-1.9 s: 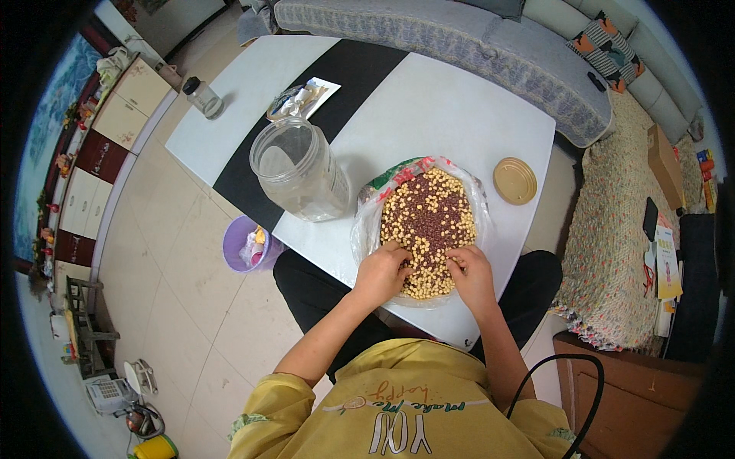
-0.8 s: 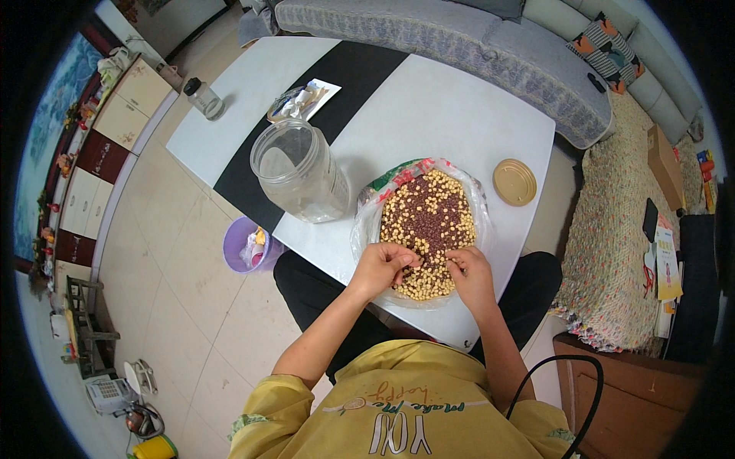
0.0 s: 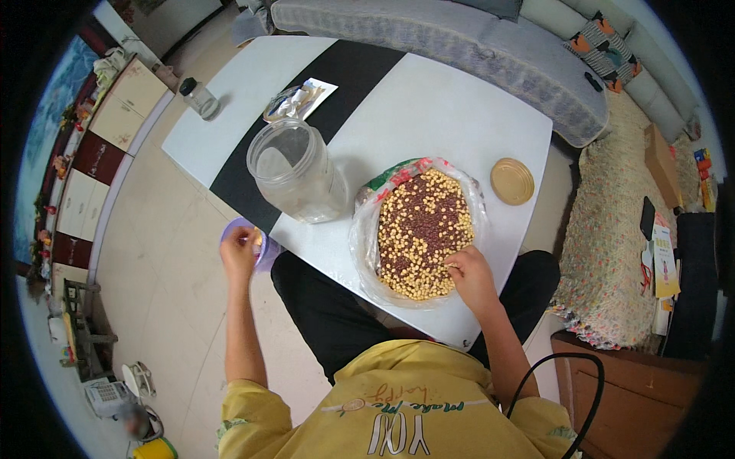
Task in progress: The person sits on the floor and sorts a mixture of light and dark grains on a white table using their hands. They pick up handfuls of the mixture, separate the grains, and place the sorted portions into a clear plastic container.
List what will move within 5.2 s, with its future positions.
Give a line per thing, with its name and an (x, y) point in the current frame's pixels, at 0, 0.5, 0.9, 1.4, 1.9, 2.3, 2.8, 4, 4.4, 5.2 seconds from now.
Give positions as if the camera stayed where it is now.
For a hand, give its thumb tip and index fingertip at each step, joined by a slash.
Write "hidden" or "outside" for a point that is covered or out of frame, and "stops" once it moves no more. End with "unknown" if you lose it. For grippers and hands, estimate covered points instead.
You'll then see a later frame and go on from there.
small bean: hidden hidden hidden (442, 259) (431, 260) (426, 261) (274, 228) hidden hidden hidden
left hand: (252, 234)/(251, 233) (213, 229)/(213, 223) (388, 258)/(392, 245) (434, 265)/(438, 256) (423, 263)/(425, 260) (421, 263)/(422, 260) (274, 232)/(274, 229) (400, 268)/(404, 256) (415, 269)/(418, 254) (395, 262)/(402, 254)
right hand: (453, 268)/(450, 263) (455, 272)/(455, 270) (451, 273)/(452, 270) (445, 263)/(443, 263) (434, 262)/(433, 260) (428, 262)/(428, 259) (451, 259)/(454, 252) (442, 266)/(441, 258) stops

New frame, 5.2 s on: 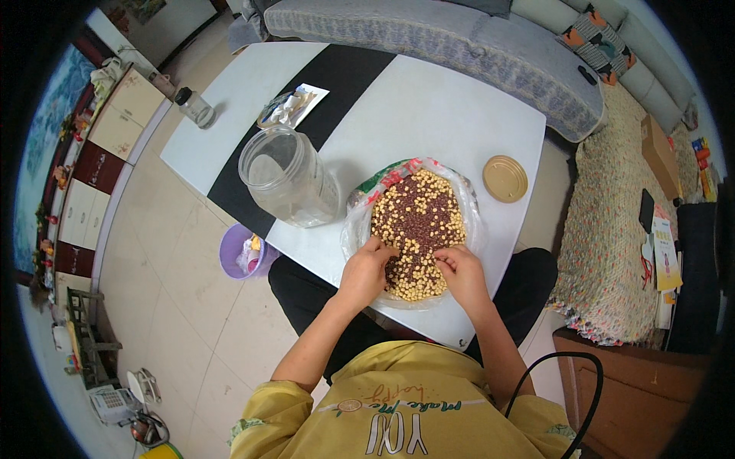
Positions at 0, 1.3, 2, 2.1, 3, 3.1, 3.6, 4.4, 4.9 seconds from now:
left hand: (388, 264)/(395, 255) (393, 268)/(393, 259) (304, 209)/(319, 185) (354, 241)/(368, 224) (397, 273)/(406, 254) (398, 276)/(407, 259) (384, 262)/(388, 243) (391, 265)/(398, 252) (399, 283)/(403, 271)

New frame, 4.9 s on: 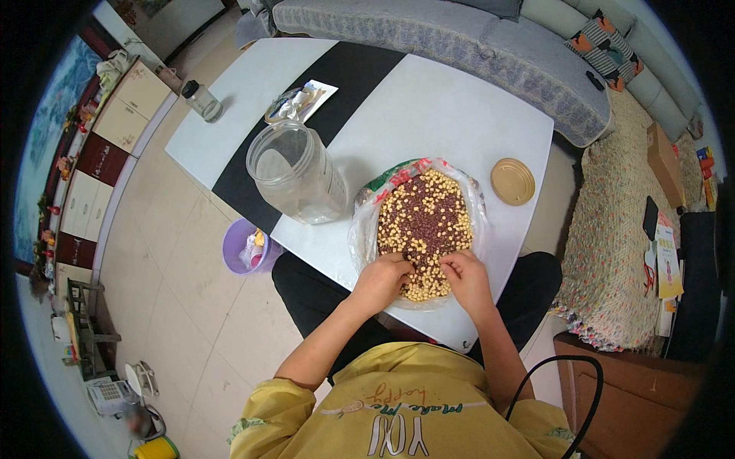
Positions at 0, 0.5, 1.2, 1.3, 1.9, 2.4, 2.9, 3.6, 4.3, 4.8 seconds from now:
small bean: hidden hidden hidden hidden hidden hidden hidden (414, 249) (432, 262) (354, 237)
left hand: (404, 282)/(409, 270) (392, 267)/(393, 252) (378, 268)/(384, 257) (376, 266)/(383, 257) (385, 269)/(386, 265) (390, 257)/(397, 246) (404, 252)/(405, 243) (411, 254)/(408, 248) (425, 264)/(429, 258) (344, 238)/(347, 238)

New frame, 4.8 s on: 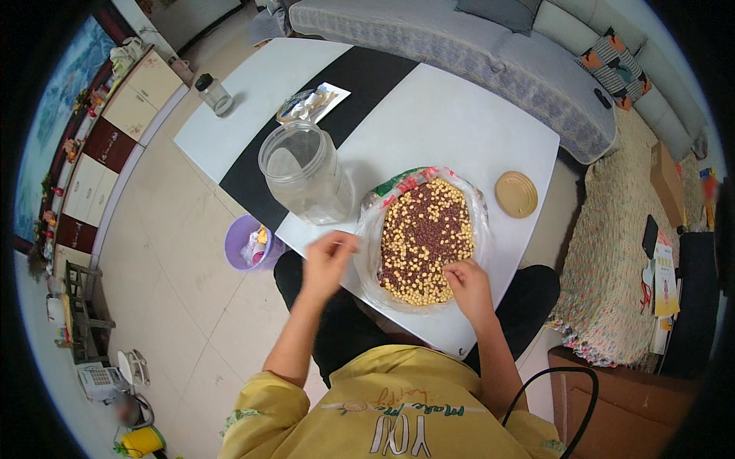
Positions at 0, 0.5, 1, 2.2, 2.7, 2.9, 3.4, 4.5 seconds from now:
left hand: (347, 241)/(350, 241) (212, 229)/(210, 219) (386, 274)/(390, 261) (394, 273)/(398, 268) (397, 270)/(399, 266) (399, 268)/(403, 262) (393, 264)/(397, 256) (275, 151)/(275, 152)

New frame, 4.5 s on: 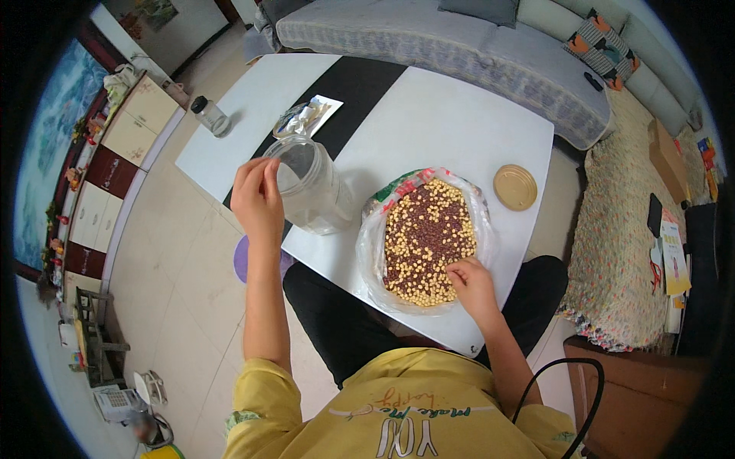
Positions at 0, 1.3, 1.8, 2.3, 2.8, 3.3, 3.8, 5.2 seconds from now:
small red bean: hidden hidden hidden hidden hidden (443, 240) (310, 173) hidden
left hand: (275, 166)/(275, 166) (392, 268)/(395, 259) (391, 268)/(397, 258) (395, 280)/(399, 272) stops
right hand: (449, 274)/(449, 270) (453, 240)/(449, 239) (458, 244)/(456, 237) (447, 255)/(446, 247) (454, 244)/(441, 235) (445, 241)/(444, 238) (309, 170)/(316, 169) (455, 245)/(453, 232)

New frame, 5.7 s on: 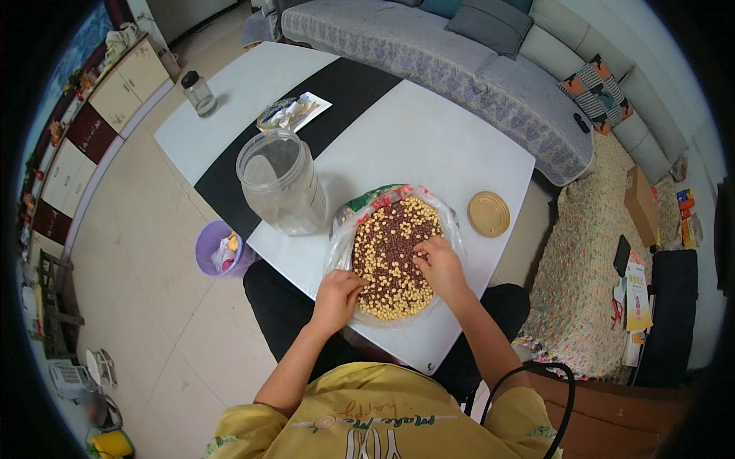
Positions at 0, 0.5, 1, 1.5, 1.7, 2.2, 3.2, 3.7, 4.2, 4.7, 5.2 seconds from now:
small pale bean: hidden hidden hidden hidden (417, 252) (419, 262) (414, 261) (389, 264) hidden hidden hidden
left hand: (359, 290)/(364, 284) (359, 289)/(365, 283) (360, 289)/(365, 284) (360, 289)/(365, 283) (364, 288)/(367, 281) (391, 280)/(396, 269) (410, 266)/(409, 260) (383, 264)/(379, 260) (189, 234)/(188, 228) (297, 277)/(308, 265) (365, 303)/(368, 290)
right hand: (416, 261)/(417, 253) (415, 259)/(418, 253) (415, 260)/(417, 255) (410, 259)/(414, 258) (417, 255)/(420, 253) (424, 256)/(417, 261) (417, 261)/(410, 266) (421, 267)/(424, 259) (428, 255)/(430, 243) (442, 254)/(438, 246) (423, 288)/(422, 278)

